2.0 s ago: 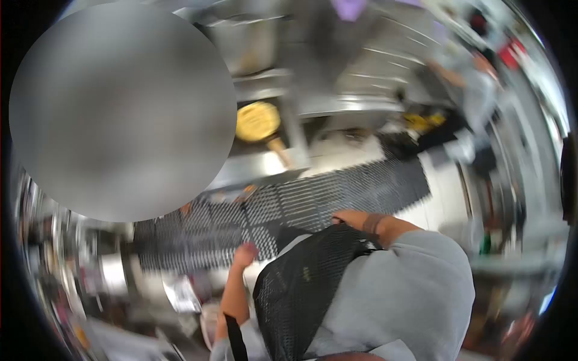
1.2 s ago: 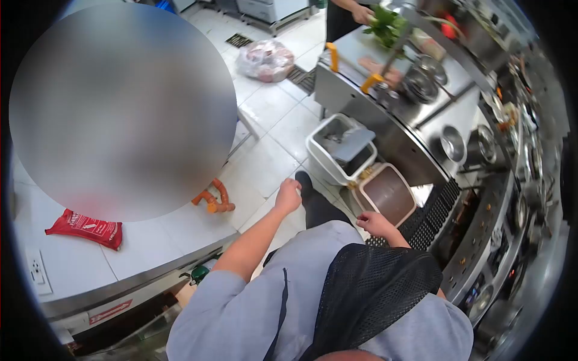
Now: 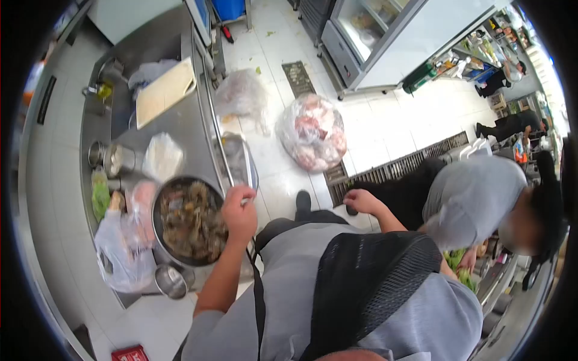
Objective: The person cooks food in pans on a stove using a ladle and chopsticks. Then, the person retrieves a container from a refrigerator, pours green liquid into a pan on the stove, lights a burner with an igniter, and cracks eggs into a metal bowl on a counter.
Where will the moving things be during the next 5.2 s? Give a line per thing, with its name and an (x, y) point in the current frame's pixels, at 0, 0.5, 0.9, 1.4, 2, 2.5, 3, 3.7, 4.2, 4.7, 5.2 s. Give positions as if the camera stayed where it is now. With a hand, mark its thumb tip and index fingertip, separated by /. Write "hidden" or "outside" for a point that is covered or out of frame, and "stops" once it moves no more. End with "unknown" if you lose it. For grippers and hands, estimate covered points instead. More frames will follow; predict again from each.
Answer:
glass refrigerator door: (366, 27) (366, 27) (366, 27) (422, 20) (423, 24) (416, 62) (394, 66) (403, 2) outside stops
clear plastic pitcher: hidden outside outside outside outside outside outside outside outside outside (317, 39)
left hand: (247, 198)/(250, 193) (220, 90)/(222, 88) outside outside outside unknown
right hand: (346, 201)/(347, 198) (355, 72)/(359, 70) outside/(436, 5) outside/(431, 3) outside outside (293, 7)/(292, 17) outside (254, 14)/(255, 23) (237, 47)/(236, 60) (261, 34)/(269, 53)

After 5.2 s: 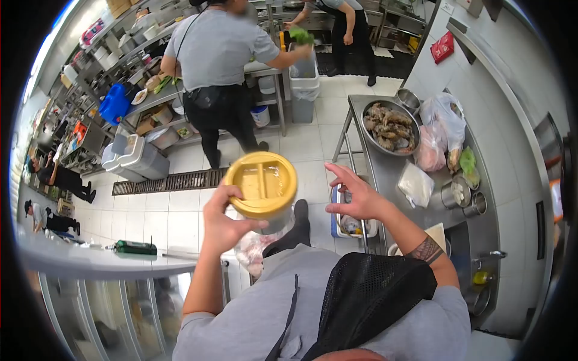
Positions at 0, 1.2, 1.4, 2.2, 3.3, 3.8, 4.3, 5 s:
clear plastic pitcher: (266, 208) (318, 24) (307, 26) (320, 25) (297, 12) (284, 9) (257, 20) (241, 36)
round yellow lid: (261, 184) outside outside outside outside outside outside (240, 16)
left hand: (264, 223)/(242, 199) (298, 29)/(310, 35) (291, 20)/(306, 16) (313, 13)/(319, 14) (293, 3)/(294, 2) (280, 3)/(279, 2) (258, 11)/(254, 11) (242, 24)/(248, 25)
right hand: (330, 210)/(328, 168) (328, 18)/(332, 7) (319, 14)/(320, 4) (327, 3)/(328, 3) outside outside (256, 0)/(254, 1) (238, 22)/(235, 25)

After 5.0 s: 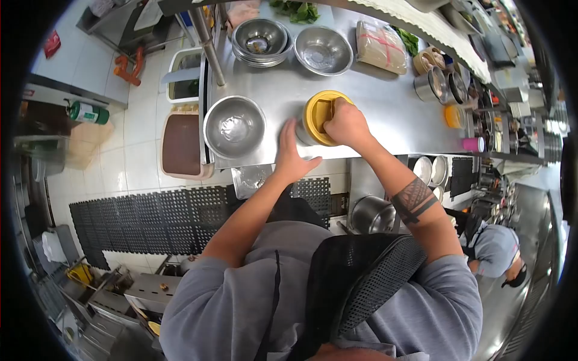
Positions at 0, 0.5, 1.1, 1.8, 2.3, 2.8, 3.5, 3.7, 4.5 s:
clear plastic pitcher: (312, 126) (325, 124) (337, 133) (330, 144) hidden hidden hidden hidden (299, 112)
round yellow lid: (329, 117) (339, 115) (347, 127) (349, 142) (291, 215) (265, 245) (278, 221) (305, 180) (305, 98)
left hand: (319, 157)/(293, 120) (312, 140)/(298, 109) (298, 125)/(321, 120) (301, 127)/(321, 122) unknown
right hand: (332, 122)/(338, 112) (341, 120)/(350, 108) (355, 133)/(360, 119) (354, 147)/(363, 137) (305, 218)/(309, 204) (281, 247)/(277, 232) (307, 216)/(300, 191) (327, 184)/(328, 173) (328, 89)/(323, 71)

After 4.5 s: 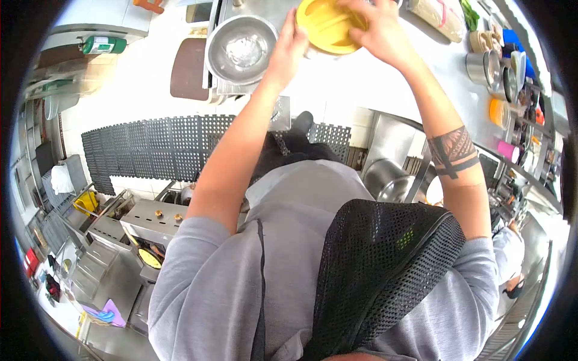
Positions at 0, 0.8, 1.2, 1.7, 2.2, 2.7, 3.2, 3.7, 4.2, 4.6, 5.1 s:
clear plastic pitcher: (325, 43) (320, 38) (320, 38) (320, 38) (320, 38) (330, 24) (323, 23) (304, 51) (250, 222) (233, 278) (225, 288)
round yellow lid: (331, 23) (328, 21) (334, 20) (336, 19) (340, 18) (411, 9) (380, 68) stops
metal ladle with wooden handle: hidden hidden hidden hidden hidden hidden hidden (203, 302) (178, 282) (162, 293) (148, 309)
left hand: (304, 24)/(301, 7) (281, 54)/(286, 51) (285, 51)/(291, 52) (284, 33)/(292, 39) (292, 32)/(298, 37) (314, 16)/(307, 20) (308, 16)/(308, 13) (290, 38)/(292, 39) (233, 263)/(232, 259) (220, 303)/(222, 299) (215, 309)/(218, 306)
right hand: (363, 20)/outside (336, 25)/(326, 23) (348, 24)/(346, 22) (349, 14)/(340, 9) (346, 20)/(332, 15) (416, 12)/(413, 2) (393, 98)/(387, 96) (293, 237)/(295, 233) (171, 260)/(171, 256) (140, 266)/(145, 271) (128, 286)/(138, 285)

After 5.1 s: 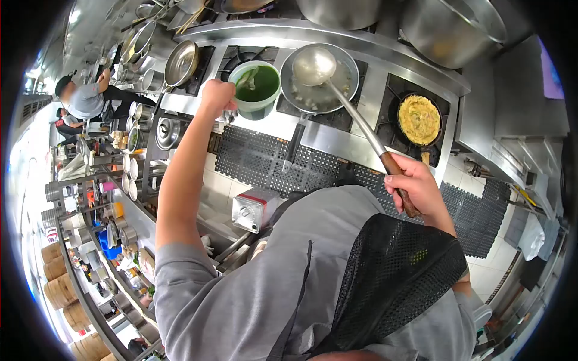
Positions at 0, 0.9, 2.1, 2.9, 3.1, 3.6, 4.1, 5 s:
clear plastic pitcher: (255, 90) (269, 78) (272, 81) (269, 82) (258, 82) (175, 163) (152, 238) (170, 267)
metal ladle with wooden handle: (354, 116) (375, 109) (377, 121) (360, 125) (352, 124) (335, 122) (327, 104) hidden
left hand: (233, 88)/(232, 91) (253, 66)/(249, 74) (256, 69)/(253, 76) (247, 78)/(247, 83) (232, 99)/(232, 102) (161, 182)/(164, 182) (148, 254)/(150, 253) (172, 279)/(172, 279)
right hand: (388, 181)/(379, 157) (389, 168)/(377, 156) (389, 175)/(380, 167) (382, 170)/(381, 169) (373, 171)/(370, 162) (386, 166)/(374, 148) (361, 143)/(362, 132) (166, 211)/(167, 209)

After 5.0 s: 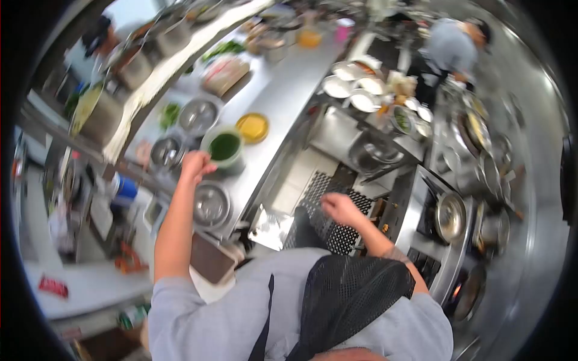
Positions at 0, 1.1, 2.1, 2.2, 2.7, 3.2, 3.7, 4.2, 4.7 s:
clear plastic pitcher: (224, 150) (210, 160) (221, 148) (223, 148) (224, 148) (222, 146) (219, 144) (231, 116) (269, 70)
round yellow lid: (252, 127) (205, 141) (218, 142) (217, 142) (219, 139) (218, 138) (216, 135) (229, 105) (270, 60)
left hand: (206, 156)/(205, 158) (239, 171)/(208, 169) (240, 154)/(212, 153) (241, 156)/(210, 155) (247, 155)/(216, 155) (245, 151)/(211, 150) (244, 149)/(212, 148) (240, 152)/(235, 145) (82, 176)/(73, 166)
right hand: (324, 205)/(323, 201) (226, 151)/(223, 151) (219, 166)/(218, 159) (225, 161)/(221, 157) (215, 162)/(220, 155) (234, 163)/(218, 140) (236, 161)/(223, 132) (238, 127)/(243, 98) (267, 87)/(277, 66)

